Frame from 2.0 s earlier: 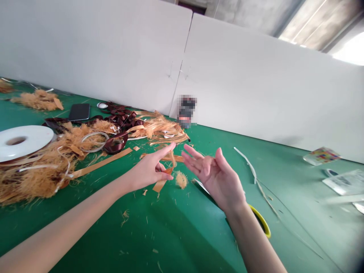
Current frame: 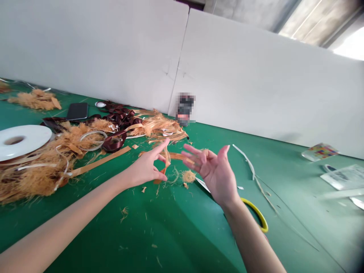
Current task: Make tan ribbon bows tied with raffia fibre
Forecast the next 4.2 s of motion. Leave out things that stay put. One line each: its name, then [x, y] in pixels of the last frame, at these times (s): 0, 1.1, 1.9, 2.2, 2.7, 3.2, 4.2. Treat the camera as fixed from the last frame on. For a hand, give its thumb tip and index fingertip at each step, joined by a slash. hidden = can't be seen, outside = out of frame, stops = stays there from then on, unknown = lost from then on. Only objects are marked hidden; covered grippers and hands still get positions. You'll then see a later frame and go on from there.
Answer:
frayed tan ribbon piece: [166, 161] [165, 161] [167, 165] [167, 164] [171, 161] [173, 163] [168, 165]
left hand: [168, 177]/[169, 138] [168, 179]/[166, 137] [170, 178]/[169, 142] [166, 175]/[168, 143] [146, 162]/[142, 142] [159, 178]/[163, 165] [148, 170]/[147, 168]
right hand: [226, 142]/[202, 165] [228, 141]/[192, 159] [171, 178]/[174, 161] [165, 180]/[171, 162] [190, 170]/[193, 162] [190, 173]/[194, 169] [191, 169]/[197, 160]

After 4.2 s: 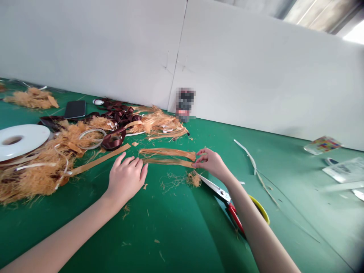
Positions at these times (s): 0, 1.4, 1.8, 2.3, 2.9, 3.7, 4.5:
frayed tan ribbon piece: [169, 162] [180, 162] [171, 159] [171, 160] [162, 155] [161, 157] [160, 160]
left hand: [148, 168]/[147, 166] [181, 166]/[185, 143] [171, 163]/[176, 141] [172, 170]/[175, 146] [167, 164]/[166, 140] [166, 166]/[165, 143] [153, 166]/[157, 160]
right hand: [192, 166]/[198, 157] [187, 160]/[181, 155] [212, 148]/[197, 155] [190, 171]/[185, 140] [189, 155]/[175, 189] [206, 147]/[194, 165] [198, 177]/[191, 172]

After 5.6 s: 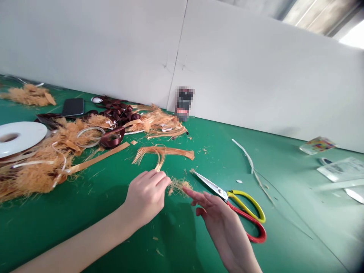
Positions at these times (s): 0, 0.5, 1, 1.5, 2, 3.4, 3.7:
scissors with red and yellow handles: [228, 197] [228, 197] [228, 197] [228, 197] [226, 197] [208, 190] [204, 188]
left hand: [163, 179]/[168, 186] [184, 188]/[180, 191] [168, 170]/[168, 177] [170, 176]/[177, 180] [155, 170]/[153, 168] [161, 175]/[168, 161] [161, 175]/[169, 161]
right hand: [205, 192]/[191, 194] [207, 192]/[191, 175] [197, 203]/[190, 192] [250, 205]/[250, 202] [242, 213]/[247, 206] [214, 201]/[225, 194] [215, 201]/[223, 197]

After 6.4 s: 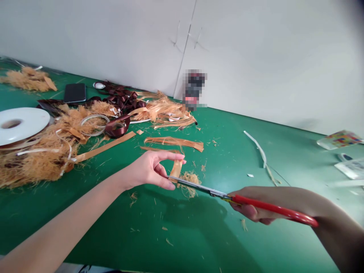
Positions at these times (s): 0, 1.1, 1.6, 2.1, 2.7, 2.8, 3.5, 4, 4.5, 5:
frayed tan ribbon piece: [177, 165] [176, 146] [179, 144] [181, 126] [183, 148] [175, 145] hidden hidden hidden hidden
bundle of frayed tan ribbon strips: [174, 142] [174, 142] [174, 142] [174, 142] [174, 142] [178, 143] [180, 143] [180, 143] [177, 143] [184, 142]
scissors with red and yellow handles: [229, 198] [229, 200] [237, 200] stops
small clump of tan fibres: [190, 183] [190, 183] [190, 183] [190, 183] [190, 183] [190, 183] [187, 177] [161, 161] [162, 165] [116, 172]
left hand: [174, 191]/[184, 158] [167, 175]/[178, 137] [181, 182]/[197, 146] [154, 142]/[159, 109] [164, 156]/[167, 151] [173, 164]/[173, 152] [184, 169]/[190, 165] [159, 149]/[161, 146] [189, 187]/[192, 167] [154, 152]/[136, 148]
right hand: [236, 207]/[246, 208] [245, 207]/[243, 213] [198, 158]/[200, 142] [208, 134]/[211, 125] [199, 150]/[202, 141] [202, 148]/[202, 142] [214, 183]/[216, 178] [198, 169]/[196, 173] [203, 148]/[201, 140] [198, 152]/[203, 145]

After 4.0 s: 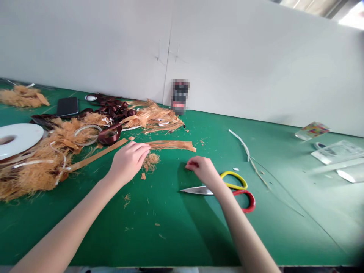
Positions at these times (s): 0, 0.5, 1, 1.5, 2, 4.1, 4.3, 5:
bundle of frayed tan ribbon strips: [169, 145] [167, 145] [174, 144] [178, 145] stops
small clump of tan fibres: [150, 162] [151, 166] [109, 175] [111, 174] stops
white spool of tan ribbon: [6, 140] [6, 140] [6, 140] [6, 140] [6, 140] hidden [52, 92] [150, 163]
flat tan ribbon strip: [100, 154] [100, 154] [100, 154] [96, 155] [139, 157] [129, 118] stops
left hand: [148, 151]/[151, 149] [178, 184]/[181, 166] [144, 155]/[129, 153] [130, 151]/[112, 154] [166, 169]/[161, 154] unknown
right hand: [187, 167]/[186, 171] [190, 148]/[188, 140] [187, 152]/[191, 145] [192, 151]/[197, 148] [184, 148]/[181, 150] [193, 157]/[191, 162] [196, 155]/[193, 159] [178, 180]/[181, 171]

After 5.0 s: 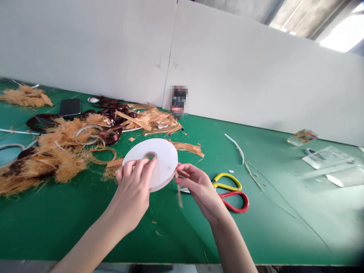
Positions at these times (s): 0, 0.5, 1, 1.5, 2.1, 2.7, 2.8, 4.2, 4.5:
white spool of tan ribbon: [150, 160] [163, 166] [171, 168] [166, 177] [155, 179] [123, 151] [122, 148] [111, 158] [111, 158]
left hand: [139, 181]/[156, 162] [174, 226]/[189, 203] [148, 251]/[167, 233] [151, 198]/[148, 150] [138, 177]/[136, 167] [119, 134]/[114, 131] [118, 133]/[111, 130] [124, 130]/[128, 131] [147, 151]/[150, 140]
right hand: [176, 177]/[178, 169] [176, 167]/[171, 168] [184, 168]/[174, 166] [180, 168]/[171, 168] [167, 201]/[167, 181] [202, 158]/[205, 159] [205, 158]/[209, 158] [237, 170]/[231, 171] [230, 167]/[217, 171]

